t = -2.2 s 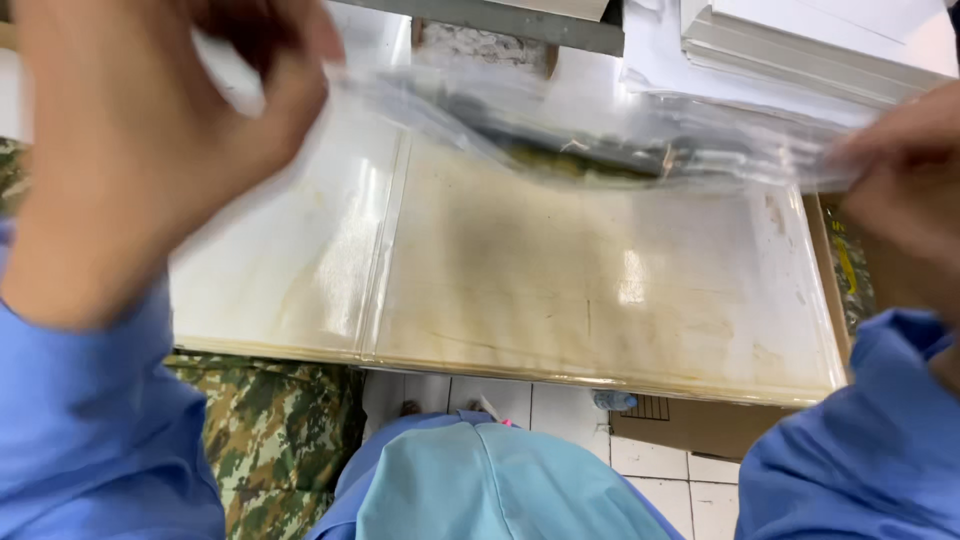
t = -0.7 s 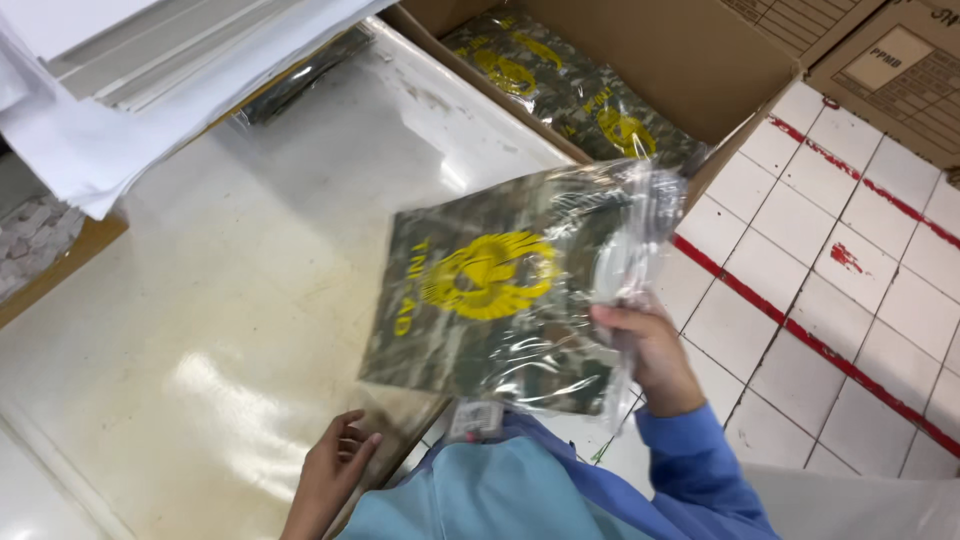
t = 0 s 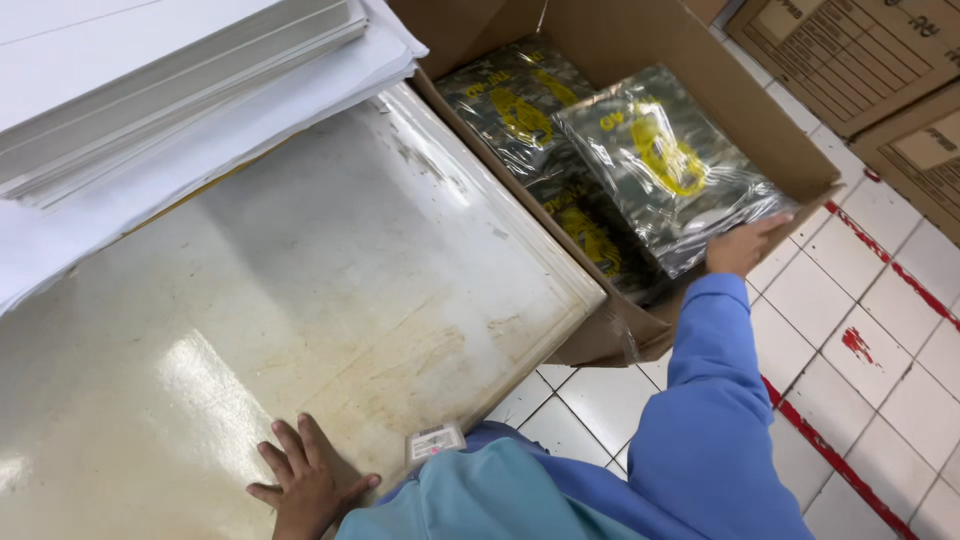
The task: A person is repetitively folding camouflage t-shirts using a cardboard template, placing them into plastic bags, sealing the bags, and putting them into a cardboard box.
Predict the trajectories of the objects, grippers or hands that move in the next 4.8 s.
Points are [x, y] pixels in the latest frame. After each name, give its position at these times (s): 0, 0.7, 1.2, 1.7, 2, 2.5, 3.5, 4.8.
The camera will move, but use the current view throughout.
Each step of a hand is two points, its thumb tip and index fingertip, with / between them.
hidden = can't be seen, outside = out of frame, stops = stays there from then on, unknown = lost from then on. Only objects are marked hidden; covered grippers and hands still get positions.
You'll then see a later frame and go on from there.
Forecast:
camouflage shirt in printed plastic bag: [672, 162] hidden hidden hidden hidden hidden hidden [588, 137]
camouflage t-shirt: outside outside outside outside outside outside outside [172, 374]
left hand: [382, 487]/[297, 427] [305, 341]/[274, 316] outside outside outside outside outside outside
right hand: [722, 253]/[795, 231] [305, 160]/[272, 144] [176, 346]/[157, 361] outside outside outside outside [202, 190]/[215, 185]

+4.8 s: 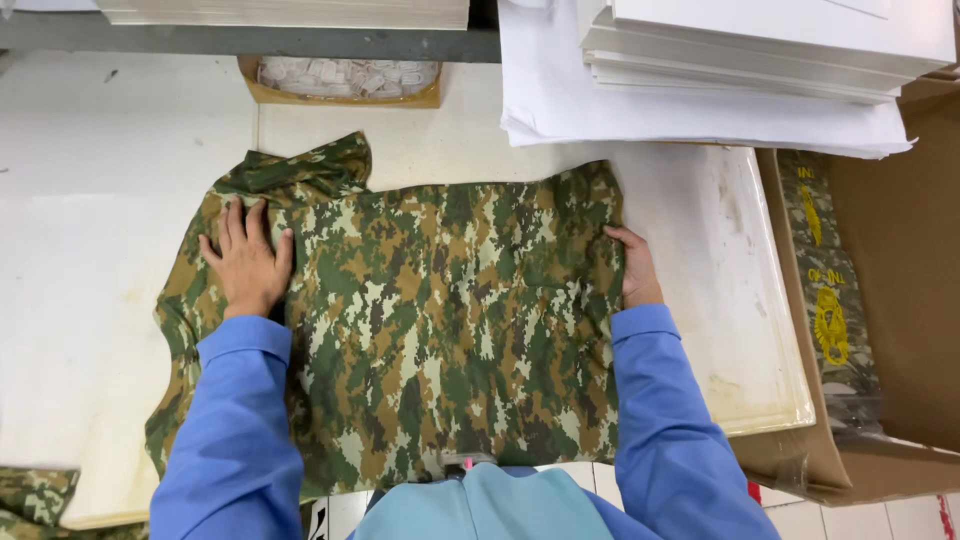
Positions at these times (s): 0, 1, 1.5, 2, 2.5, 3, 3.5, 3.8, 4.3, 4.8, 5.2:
camouflage t-shirt: [413, 322] [424, 338] [403, 325] [413, 330] [416, 338] [415, 336] [424, 342] stops
white cardboard template: hidden hidden hidden hidden hidden hidden outside outside [597, 297] [510, 460] [409, 455]
left hand: [292, 238]/[264, 211] [344, 251]/[327, 207] [369, 383]/[344, 340] [331, 418]/[300, 379] [277, 463]/[237, 429] [282, 333]/[253, 294] [292, 311]/[266, 273] [284, 311]/[258, 274] [298, 328]/[385, 304] [435, 457]/[424, 403] outside/[295, 504]
right hand: [597, 236]/[591, 228] [649, 262]/[667, 260] [641, 351]/[653, 335] [680, 434]/[700, 432] [690, 475]/[706, 452] [630, 287]/[643, 259] [582, 80]/[580, 44] outside outside/[815, 501] [616, 442]/[605, 406] [506, 352]/[481, 307]

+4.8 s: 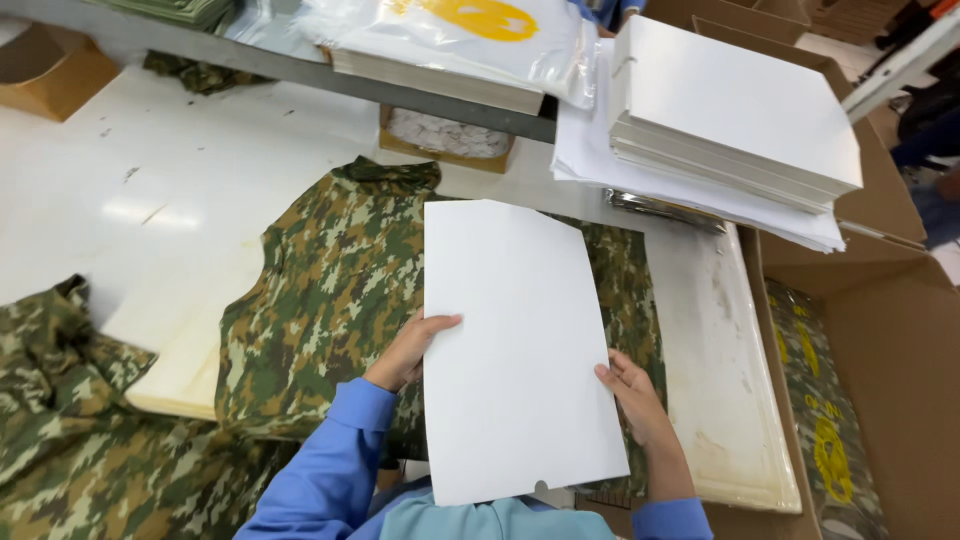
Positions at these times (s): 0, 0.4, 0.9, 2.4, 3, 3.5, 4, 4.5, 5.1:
camouflage t-shirt: [390, 307] [390, 307] [375, 386] [466, 239] [466, 239] [466, 239] [466, 239] [479, 277] [502, 310]
white cardboard template: [518, 353] [453, 322] [453, 278] [339, 297] [346, 300] [350, 301] [354, 300] [360, 294] [395, 263]
left hand: [468, 323]/[463, 309] [351, 372]/[358, 347] [271, 380]/[269, 365] [223, 344]/[210, 327] [217, 344]/[205, 327] [218, 344]/[207, 328] [219, 345]/[201, 327] [289, 443]/[266, 432] [341, 270]/[351, 284]
right hand: [601, 373]/[597, 357] [528, 293]/[517, 260] [498, 220]/[484, 199] [394, 242]/[382, 230] [402, 248]/[389, 232] [403, 245]/[389, 231] [399, 243]/[383, 230] [412, 320]/[390, 300] [445, 337]/[425, 313]

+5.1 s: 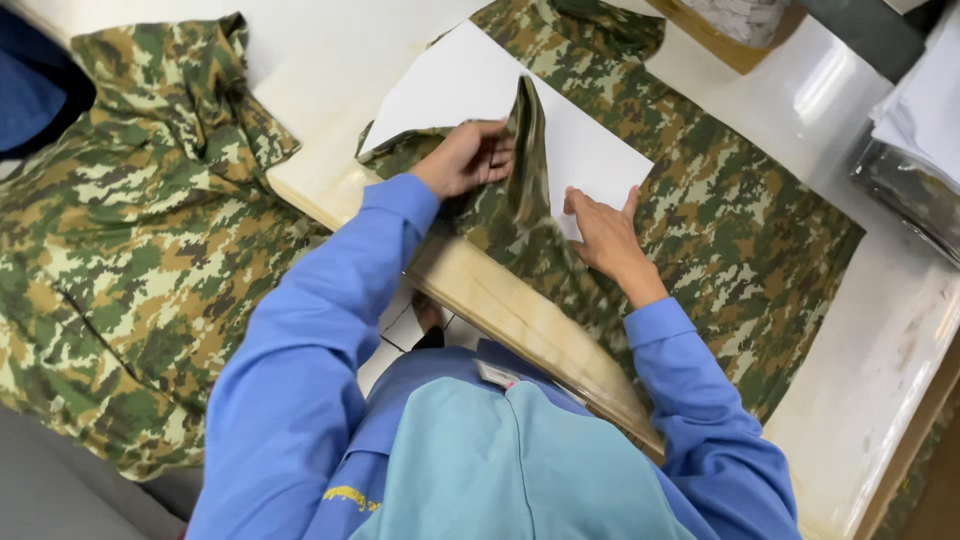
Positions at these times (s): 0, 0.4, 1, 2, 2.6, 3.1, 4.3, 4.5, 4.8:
camouflage t-shirt: [645, 240] [642, 222] [632, 230] [616, 220] [604, 235] [616, 224] [581, 237] [582, 262] [602, 270]
white cardboard template: [547, 135] [421, 123] stops
left hand: [505, 133]/[509, 154] [423, 125]/[394, 85] [513, 193]/[539, 156] [564, 224]/[568, 219] [604, 82]/[604, 64] outside [576, 239]/[597, 215] [569, 258]/[593, 236] [470, 248]/[477, 243]
right hand: [579, 251]/[570, 215] [566, 233]/[582, 209] [574, 244]/[590, 222] [796, 364]/[798, 373] [858, 283]/[874, 268] [826, 216]/[847, 202] [774, 359]/[788, 337] [776, 367]/[797, 346] [673, 287]/[677, 262]

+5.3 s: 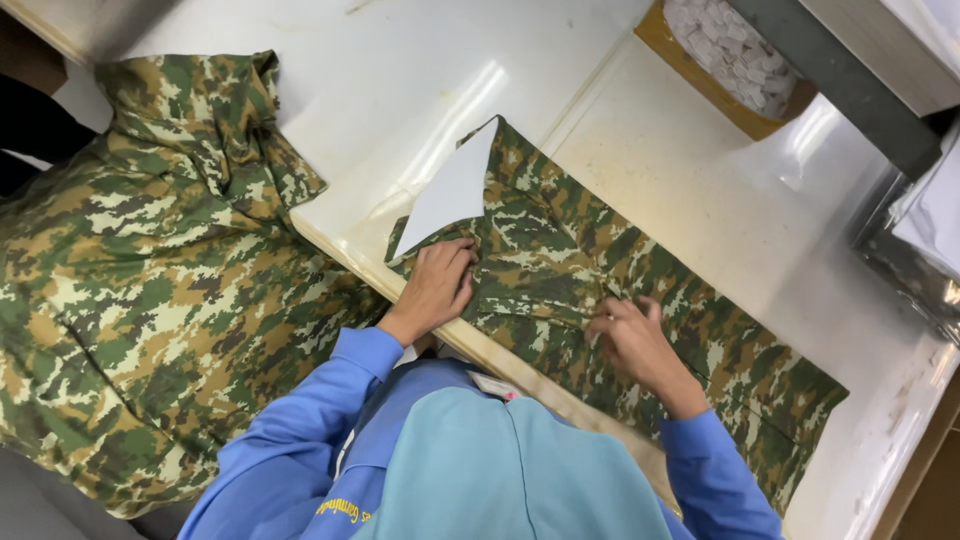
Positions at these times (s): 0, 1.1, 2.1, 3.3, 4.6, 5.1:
camouflage t-shirt: [600, 300] [581, 296] [614, 287] [626, 263] [604, 321] [590, 302]
left hand: [470, 284]/[475, 270] [458, 242]/[447, 226] [482, 213]/[477, 221] [487, 211]/[479, 218] [466, 241]/[462, 235] [467, 236]/[466, 231]
right hand: [604, 348]/[592, 347] [486, 249]/[489, 232] [478, 249]/[472, 231] [679, 75]/[682, 69] [472, 226]/[465, 232] [486, 206]/[466, 224]

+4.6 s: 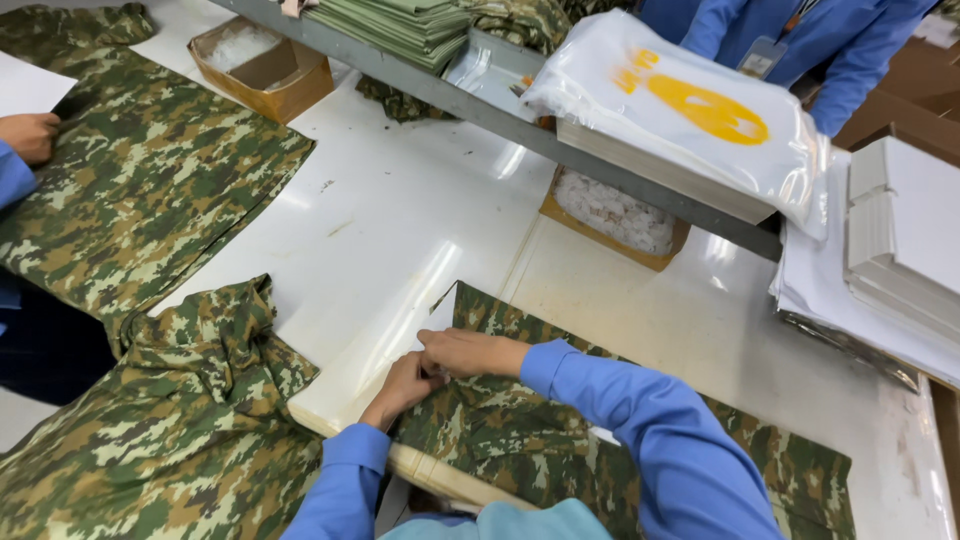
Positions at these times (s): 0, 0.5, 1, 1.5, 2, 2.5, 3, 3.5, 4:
camouflage t-shirt: [585, 435] [567, 419] [597, 429] [626, 432] [625, 432] [692, 452] [511, 408] [558, 398] [569, 380]
white cardboard template: [439, 315] [439, 315] [439, 315] [439, 315] [439, 315] [439, 315] [434, 327] [559, 293] hidden
left hand: [446, 389]/[442, 384] [446, 384]/[444, 379] [450, 380]/[460, 368] [603, 449]/[620, 405] [618, 445]/[614, 438] [680, 517]/[703, 476] [499, 424]/[499, 434] [520, 384]/[510, 379] [524, 309]/[512, 312]
right hand: [448, 374]/[443, 380] [456, 354]/[442, 373] [456, 369]/[459, 373] [809, 508]/[851, 511] [854, 514]/[859, 508] [904, 448]/[912, 458] [511, 328]/[505, 314] [638, 381]/[630, 414] [628, 302]/[625, 306]

